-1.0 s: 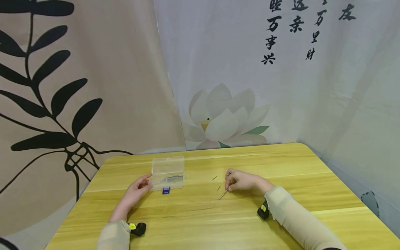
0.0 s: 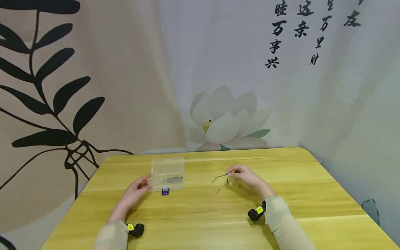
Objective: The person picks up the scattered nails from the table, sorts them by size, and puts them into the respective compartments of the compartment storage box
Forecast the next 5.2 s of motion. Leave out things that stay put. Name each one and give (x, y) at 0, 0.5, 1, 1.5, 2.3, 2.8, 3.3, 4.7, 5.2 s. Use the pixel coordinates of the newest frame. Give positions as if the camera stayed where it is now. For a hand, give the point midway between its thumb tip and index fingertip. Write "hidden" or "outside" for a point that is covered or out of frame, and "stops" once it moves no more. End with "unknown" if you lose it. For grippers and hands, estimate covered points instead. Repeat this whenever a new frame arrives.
long dark metal nail: (221, 176) (221, 176) (220, 178) (215, 175) (185, 167) (177, 171) (174, 175) hidden hidden
right hand: (224, 174) (225, 173) (224, 175) (218, 171) (188, 164) (178, 168) (174, 172) (215, 172) (223, 174)

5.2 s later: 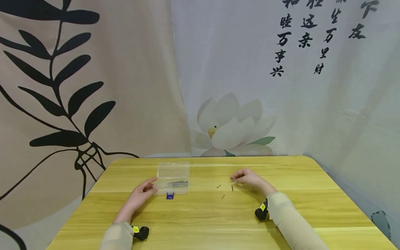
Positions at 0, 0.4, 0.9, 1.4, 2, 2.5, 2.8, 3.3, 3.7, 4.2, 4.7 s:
short dark metal nail: (232, 187) (232, 187) (232, 187) (231, 188) (231, 185) (231, 169) (229, 163) (222, 158) (209, 159) (195, 163) (186, 172)
right hand: (228, 180) (227, 184) (227, 184) (228, 185) (228, 182) (227, 166) (226, 160) (218, 156) (206, 157) (192, 160) (183, 169)

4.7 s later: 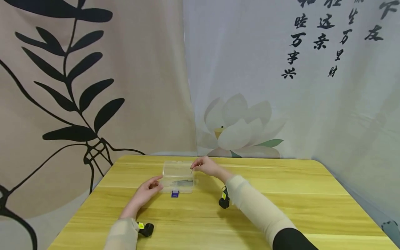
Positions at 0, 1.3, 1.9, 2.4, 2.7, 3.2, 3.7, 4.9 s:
short dark metal nail: (192, 172) (188, 184) hidden hidden hidden hidden hidden hidden
right hand: (189, 168) (186, 180) (217, 172) (228, 182) (225, 184) (225, 195) stops

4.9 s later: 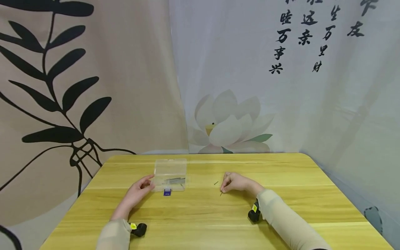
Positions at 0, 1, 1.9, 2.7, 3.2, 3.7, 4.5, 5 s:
short dark metal nail: (221, 194) (213, 162) (200, 165) (188, 171) (182, 174) (178, 180) hidden hidden
right hand: (218, 191) (210, 160) (197, 163) (185, 169) (180, 172) (176, 177) (189, 171) (217, 175)

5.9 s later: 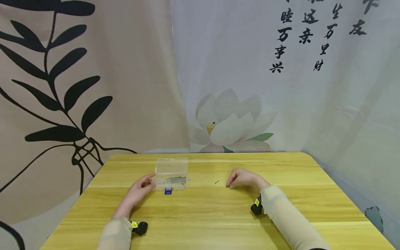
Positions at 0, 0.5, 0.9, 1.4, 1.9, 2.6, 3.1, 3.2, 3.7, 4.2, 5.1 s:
short dark metal nail: (229, 185) (228, 185) (222, 175) (209, 171) (193, 174) (179, 181) hidden hidden hidden hidden hidden
short dark metal nail: (217, 182) (217, 182) (217, 182) (217, 182) (217, 182) (217, 182) (217, 182) (217, 182) (217, 182) (216, 182) (218, 169)
right hand: (225, 186) (224, 184) (219, 172) (206, 168) (189, 171) (176, 180) (187, 173) (192, 171) (215, 176) (215, 181) (214, 168)

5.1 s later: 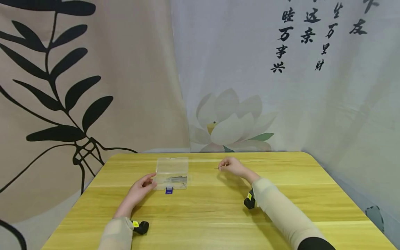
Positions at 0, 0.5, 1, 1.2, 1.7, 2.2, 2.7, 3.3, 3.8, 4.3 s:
short dark metal nail: (219, 169) (214, 161) (214, 161) (210, 162) (194, 170) (191, 171) (187, 175) (183, 181) hidden hidden
right hand: (215, 168) (212, 161) (210, 160) (206, 162) (190, 168) (187, 169) (182, 174) (180, 179) (184, 175) (209, 166)

